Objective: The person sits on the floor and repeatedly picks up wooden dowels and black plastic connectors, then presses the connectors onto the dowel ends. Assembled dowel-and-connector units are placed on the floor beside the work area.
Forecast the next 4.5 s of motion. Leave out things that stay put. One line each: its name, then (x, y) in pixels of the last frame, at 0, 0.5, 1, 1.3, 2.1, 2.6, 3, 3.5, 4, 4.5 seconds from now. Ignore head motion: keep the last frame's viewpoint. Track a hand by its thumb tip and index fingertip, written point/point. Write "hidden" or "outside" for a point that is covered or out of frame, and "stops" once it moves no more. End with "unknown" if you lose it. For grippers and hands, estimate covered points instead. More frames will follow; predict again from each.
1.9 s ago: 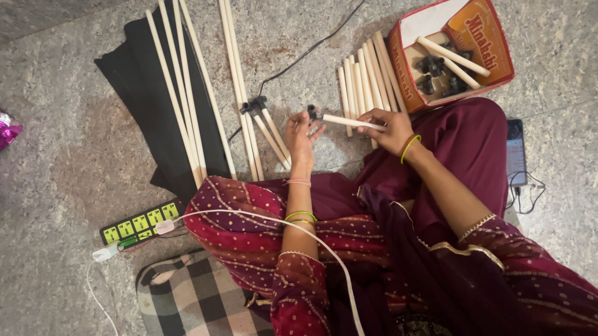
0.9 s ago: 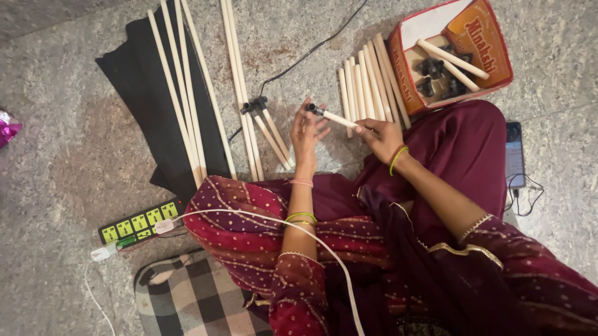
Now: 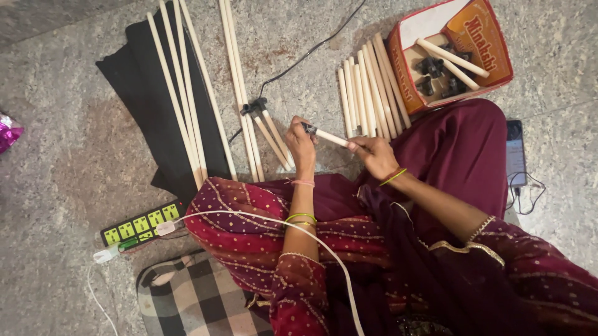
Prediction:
short wooden dowel: (342, 142) (341, 146) (336, 144) (336, 148) (331, 150) (330, 146) (333, 150) (333, 152) (339, 137) (335, 144)
black plastic connector: (309, 129) (308, 129) (303, 135) (299, 135) (300, 136) (293, 134) (297, 133) (301, 132) stops
right hand: (351, 146)/(348, 145) (349, 146)/(342, 154) (342, 148)/(338, 139) (342, 153)/(337, 143) (337, 153)/(332, 152) (340, 151)/(330, 139) (335, 153)/(332, 143) (338, 154)/(334, 155) (347, 146)/(340, 132) (341, 148)/(333, 136)

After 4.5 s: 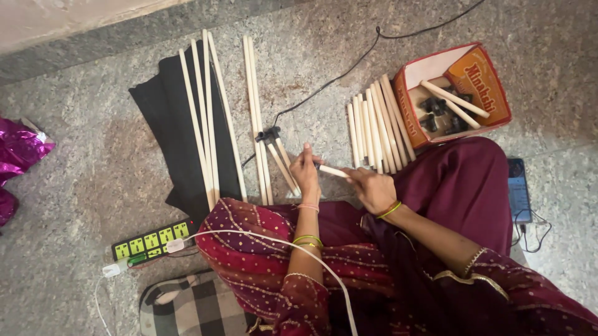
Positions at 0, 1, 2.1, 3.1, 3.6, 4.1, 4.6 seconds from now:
short wooden dowel: (344, 175) (348, 170) (341, 182) (319, 150) (281, 154) stops
black plastic connector: (316, 165) (318, 159) hidden (290, 120) (262, 129) stops
left hand: (306, 146)/(317, 157) (310, 144)/(318, 150) (315, 143)/(319, 159) (320, 148)/(315, 141) (291, 162)/(271, 146) (297, 161)/(281, 150) (300, 159)/(282, 150)
right hand: (350, 180)/(342, 168) (353, 176)/(350, 166) (347, 184)/(341, 178) (352, 173)/(350, 156) stops

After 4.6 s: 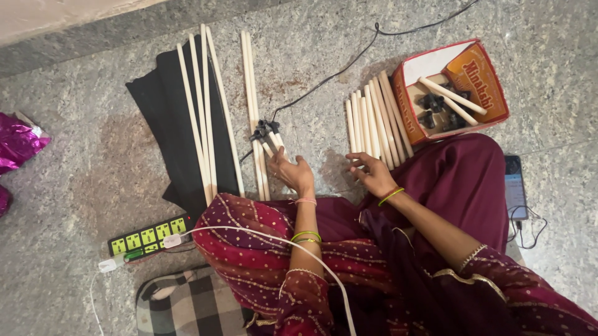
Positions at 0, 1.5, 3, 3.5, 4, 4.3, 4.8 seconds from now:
short wooden dowel: (452, 95) (453, 101) (451, 91) (372, 142) (355, 152) (354, 152) (360, 146)
black plastic connector: hidden hidden hidden (369, 136) (340, 155) (326, 148) (314, 140)
left hand: (298, 158)/(280, 148) (313, 155)/(314, 147) (315, 154)/(316, 148) (339, 154)/(339, 148) (351, 157)/(350, 143) (337, 148)/(337, 138) (319, 142)/(315, 133)
right hand: (353, 170)/(348, 156) (436, 115)/(454, 92) (451, 97)/(458, 91) (381, 147)/(379, 137) (358, 159)/(358, 148) (356, 159)/(358, 150) (362, 154)/(365, 144)

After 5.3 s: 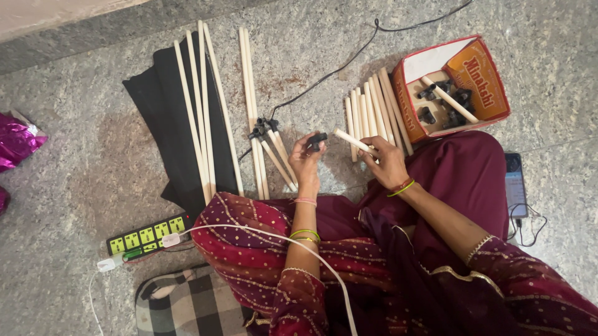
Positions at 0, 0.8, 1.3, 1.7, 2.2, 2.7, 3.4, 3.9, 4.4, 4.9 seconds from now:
short wooden dowel: (359, 144) (359, 147) (355, 150) (354, 153) (359, 155) (352, 154) (354, 155) (348, 159) (346, 166) (347, 168)
black plastic connector: (316, 140) (312, 139) (315, 140) (318, 142) (326, 145) (316, 144) (319, 139) (313, 154) stops
left hand: (324, 144)/(314, 135) (323, 141)/(314, 134) (301, 138)/(315, 143) (308, 137)/(319, 146) (325, 139)/(324, 147) (311, 136)/(315, 141) (319, 138)/(316, 128) (305, 139)/(312, 143) (309, 144)/(316, 156) (311, 144)/(318, 153)
right hand: (362, 152)/(364, 143) (364, 155)/(362, 146) (360, 159)/(358, 149) (358, 162)/(355, 151) (362, 162)/(357, 152) (359, 162)/(357, 151) (363, 160)/(362, 154) (356, 166)/(355, 157) (356, 169)/(354, 164) (358, 171)/(354, 166)

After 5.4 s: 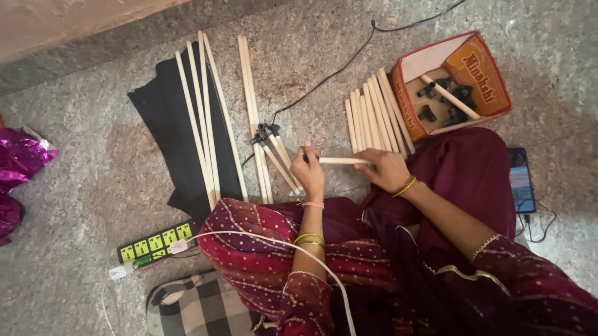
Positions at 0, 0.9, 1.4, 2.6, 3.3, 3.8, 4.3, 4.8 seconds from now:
short wooden dowel: (347, 161) (344, 166) (345, 168) (344, 164) (344, 164) (341, 143) (309, 148) (281, 153)
black plastic connector: (307, 158) hidden hidden (308, 161) (308, 159) (310, 124) (279, 117) (260, 129)
left hand: (308, 143)/(316, 153) (303, 148)/(314, 158) (303, 147)/(313, 157) (298, 144)/(306, 159) (296, 142)/(308, 157) (345, 151)/(343, 147) (312, 146)/(306, 143) (290, 155)/(278, 151)
right hand: (358, 167)/(357, 159) (359, 169)/(361, 165) (360, 170)/(358, 167) (358, 166)/(358, 162) (359, 167)/(358, 167) (358, 158)/(352, 149) (355, 163)/(351, 146) (356, 165)/(351, 151)

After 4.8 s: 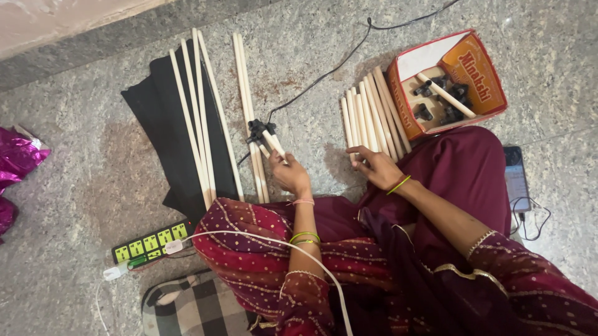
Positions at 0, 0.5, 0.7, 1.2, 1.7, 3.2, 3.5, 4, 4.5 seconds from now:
short wooden dowel: (279, 152) (283, 153) (299, 147) (314, 144) (306, 150) (304, 148) (304, 146) (295, 149) (296, 150)
black plastic connector: (258, 128) (268, 121) (287, 114) (313, 110) (293, 120) (302, 111) (303, 110) (277, 119) (280, 119)
left hand: (288, 154)/(276, 150) (288, 168)/(266, 151) (291, 167)/(273, 151) (322, 166)/(320, 155) (316, 167)/(308, 159) (296, 165)/(288, 156) (308, 168)/(307, 155) (307, 167)/(305, 156) (313, 162)/(306, 154)
right hand: (354, 164)/(349, 150) (354, 164)/(349, 150) (354, 164)/(349, 150) (354, 165)/(350, 150) (355, 164)/(350, 151) (355, 164)/(349, 150) (355, 164)/(350, 150) (355, 164)/(349, 150) (366, 152)/(361, 136)

